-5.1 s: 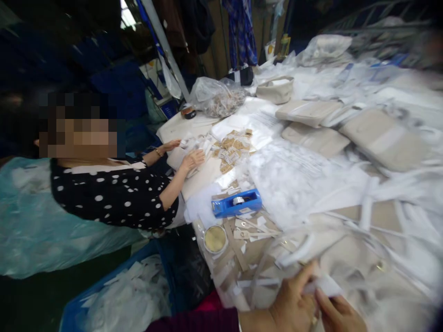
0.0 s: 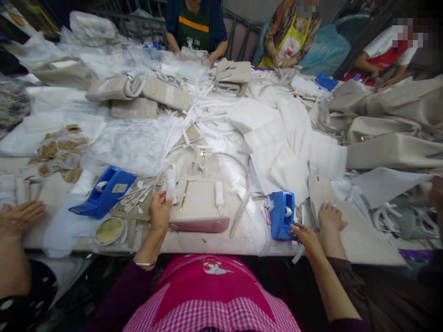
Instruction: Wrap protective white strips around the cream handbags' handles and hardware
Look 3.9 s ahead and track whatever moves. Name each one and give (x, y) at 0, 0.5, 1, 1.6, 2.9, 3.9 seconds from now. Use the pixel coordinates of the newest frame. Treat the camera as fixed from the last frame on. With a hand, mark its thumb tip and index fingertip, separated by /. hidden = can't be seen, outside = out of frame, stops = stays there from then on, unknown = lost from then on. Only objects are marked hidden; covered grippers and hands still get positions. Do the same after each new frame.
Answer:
small white foam wrap strip: (171, 187) (172, 187) (172, 185) (168, 191) (167, 189) (158, 186)
clear tape piece: hidden (296, 253) (242, 230) (171, 198) hidden hidden
left hand: (173, 197)/(168, 193) (173, 197)/(165, 194) (175, 195)/(167, 192) (171, 199)/(164, 195) (163, 199)/(163, 195) (159, 200)/(151, 191)
right hand: (290, 225)/(293, 225) (294, 245)/(297, 250) unknown

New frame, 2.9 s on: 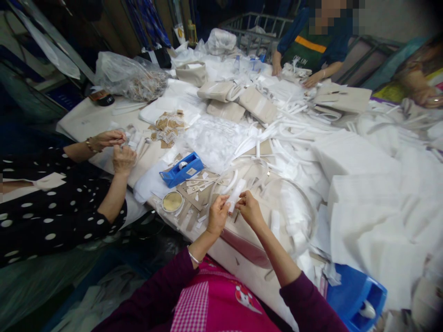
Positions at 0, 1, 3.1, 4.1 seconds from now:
white foam sheet: hidden hidden outside (436, 220)
left hand: (231, 203)/(230, 198) (228, 202)/(222, 189) (230, 198)/(229, 193) (249, 193)/(249, 189)
right hand: (239, 206)/(240, 199) (225, 200)/(226, 193) outside outside

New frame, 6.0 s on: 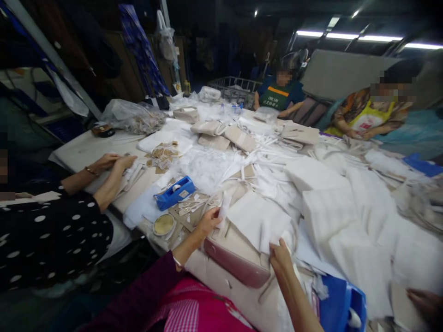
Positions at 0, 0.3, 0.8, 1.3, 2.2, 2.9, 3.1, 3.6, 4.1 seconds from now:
white foam sheet: (258, 219) (247, 220) (244, 225) (242, 228) (241, 225) (243, 212) stops
cream shoulder strap: (270, 284) (270, 284) (270, 284) (270, 284) (287, 223) (251, 235) (260, 231) (260, 232) (270, 228)
left hand: (223, 219)/(225, 210) (221, 226)/(225, 219) (229, 216)/(230, 203) (247, 225)/(251, 219) (264, 225)/(269, 218) (260, 210)/(258, 209) (268, 222)/(265, 219) (266, 227)/(267, 223) (279, 235)/(275, 222)
right hand: (270, 243)/(275, 232) (268, 243)/(269, 231) (264, 246)/(264, 240) (277, 236)/(276, 231) (288, 199)/(286, 194) (263, 257)/(254, 258) (263, 237)/(256, 244) (267, 234)/(259, 231) (275, 232)/(269, 234)

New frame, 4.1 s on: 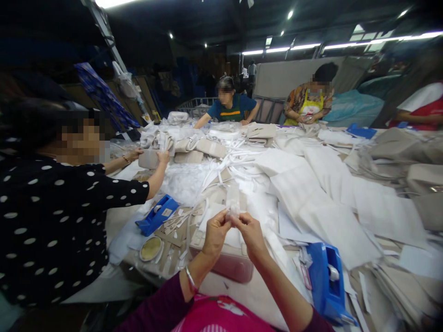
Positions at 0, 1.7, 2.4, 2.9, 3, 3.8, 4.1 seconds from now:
cream shoulder strap: (230, 216) (231, 223) (229, 219) (228, 217) (232, 218) (230, 222) (230, 225)
left hand: (236, 219)/(234, 210) (228, 211)/(233, 214) unknown
right hand: (233, 217)/(232, 221) (226, 226)/(223, 226) unknown

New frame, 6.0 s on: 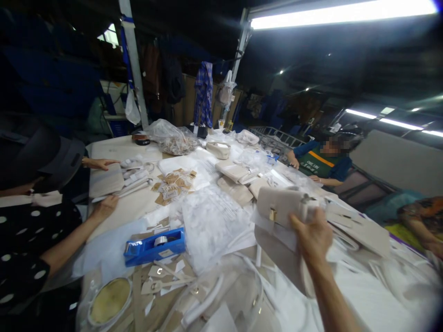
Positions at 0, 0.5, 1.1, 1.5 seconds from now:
cream handbag with gold clasp: (285, 226) (224, 215) (229, 219) (229, 219)
left hand: (123, 195)/(124, 203) (121, 199)/(120, 204) outside outside
right hand: (291, 215)/(303, 215) (199, 215)/(195, 209) outside outside

